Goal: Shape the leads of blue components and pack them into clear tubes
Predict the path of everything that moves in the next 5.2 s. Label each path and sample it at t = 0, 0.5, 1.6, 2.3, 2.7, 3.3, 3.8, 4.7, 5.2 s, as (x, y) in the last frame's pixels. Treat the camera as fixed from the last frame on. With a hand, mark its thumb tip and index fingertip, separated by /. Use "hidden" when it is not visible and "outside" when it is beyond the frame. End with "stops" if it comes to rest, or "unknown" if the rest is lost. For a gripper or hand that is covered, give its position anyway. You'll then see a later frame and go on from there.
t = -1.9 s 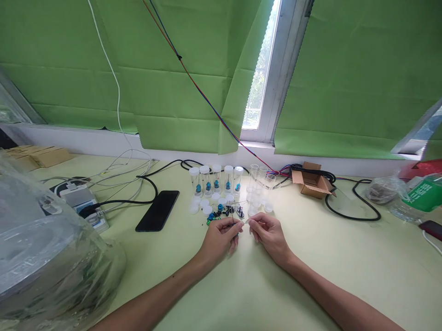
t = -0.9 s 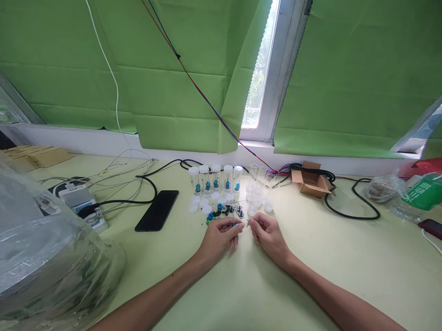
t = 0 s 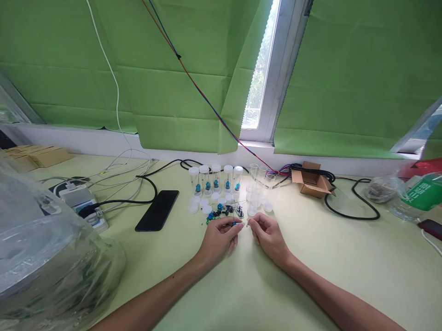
blue component with metal leads: (235, 224) (235, 231) (233, 224) (237, 231) (238, 233) (238, 232) (238, 232) (235, 230) (236, 223)
left hand: (245, 223)/(244, 226) (241, 216)/(240, 232) (236, 215)/(235, 225) (244, 231)/(243, 232) (246, 235)/(248, 236) (244, 234)/(245, 235) (242, 235)/(243, 233) (240, 233)/(239, 237) (238, 215)/(237, 221)
right hand: (249, 219)/(253, 231) (249, 220)/(247, 227) (246, 223)/(246, 230) (248, 231)/(248, 236) (249, 232)/(247, 234) (248, 231)/(245, 232) (249, 226)/(247, 228) (252, 220)/(249, 222) (254, 219)/(251, 220)

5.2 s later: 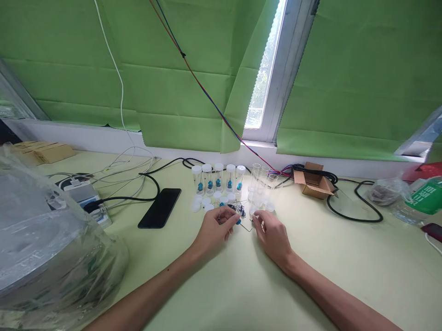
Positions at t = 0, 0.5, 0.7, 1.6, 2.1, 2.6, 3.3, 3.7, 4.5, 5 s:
small black fitting: hidden hidden hidden hidden (251, 220) (249, 223) (246, 229) stops
right hand: (256, 218)/(253, 219) (253, 221)/(255, 220) (254, 221)/(255, 223) (256, 221)/(255, 226) (253, 222)/(247, 219) (251, 222)/(251, 223) (246, 233)/(243, 229) (245, 232)/(243, 229) (246, 230)/(245, 228) (247, 228)/(246, 226)

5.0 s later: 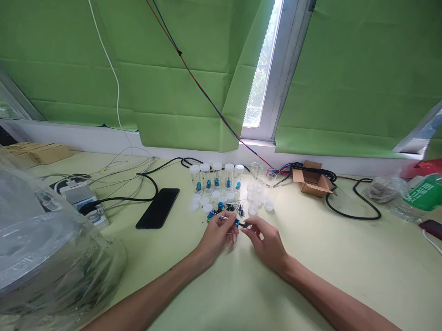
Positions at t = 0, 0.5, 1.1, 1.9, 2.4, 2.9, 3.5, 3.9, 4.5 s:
left hand: (238, 213)/(236, 222) (237, 214)/(236, 222) (240, 215)/(238, 224) (242, 218)/(243, 225) (241, 218)/(246, 221) (240, 218)/(246, 224) (240, 217)/(244, 223) (238, 214)/(242, 220) (238, 214)/(237, 217)
right hand: (245, 228)/(244, 226) (246, 227)/(245, 228) (248, 224)/(245, 232) (251, 219)/(254, 239) (249, 220)/(252, 238) (249, 220)/(251, 239) (248, 223)/(244, 229) (244, 228)/(241, 221) (246, 225)/(243, 221)

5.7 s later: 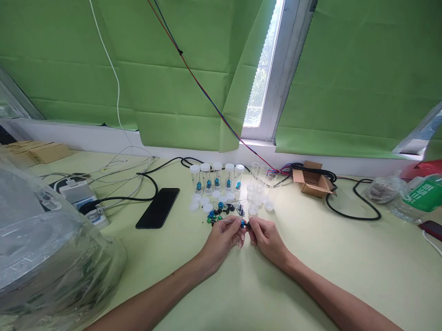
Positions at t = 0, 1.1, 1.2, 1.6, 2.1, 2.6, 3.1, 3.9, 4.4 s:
left hand: (242, 218)/(246, 224) (242, 218)/(242, 226) (241, 217)/(241, 225) (238, 214)/(239, 220) (239, 215)/(239, 221) (239, 214)/(239, 223) (239, 214)/(239, 225) stops
right hand: (250, 218)/(253, 239) (249, 219)/(251, 239) (248, 221)/(247, 234) (245, 227)/(242, 222) (246, 226)/(243, 223) (246, 224)/(243, 225) (247, 224)/(243, 225) (248, 223)/(244, 231) (247, 221)/(245, 233)

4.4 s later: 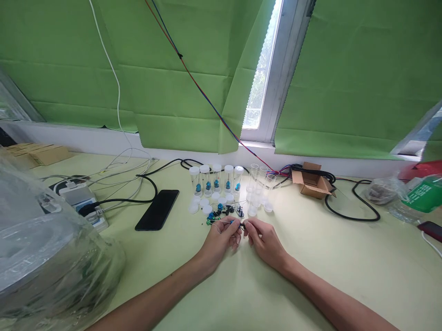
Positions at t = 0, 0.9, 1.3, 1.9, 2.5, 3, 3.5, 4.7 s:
left hand: (240, 219)/(241, 227) (241, 220)/(242, 225) (246, 226)/(245, 227) (245, 224)/(245, 229) (237, 217)/(239, 226) stops
right hand: (247, 223)/(244, 235) (246, 225)/(242, 228) (249, 223)/(249, 240) (249, 221)/(250, 241) (244, 227)/(242, 225) (245, 225)/(245, 236) (247, 222)/(248, 241) (246, 224)/(248, 241)

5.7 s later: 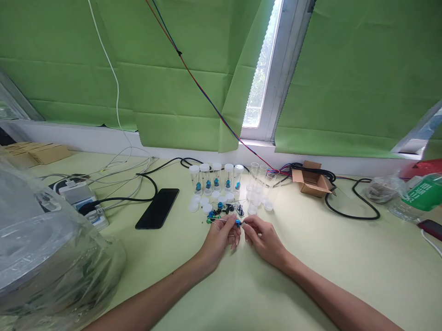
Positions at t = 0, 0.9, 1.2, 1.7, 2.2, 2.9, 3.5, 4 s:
right hand: (244, 225)/(243, 230) (242, 229)/(241, 225) (243, 227)/(242, 230) (245, 223)/(245, 237) (243, 227)/(241, 226) (245, 223)/(246, 240) (243, 227)/(242, 226) (246, 223)/(248, 240)

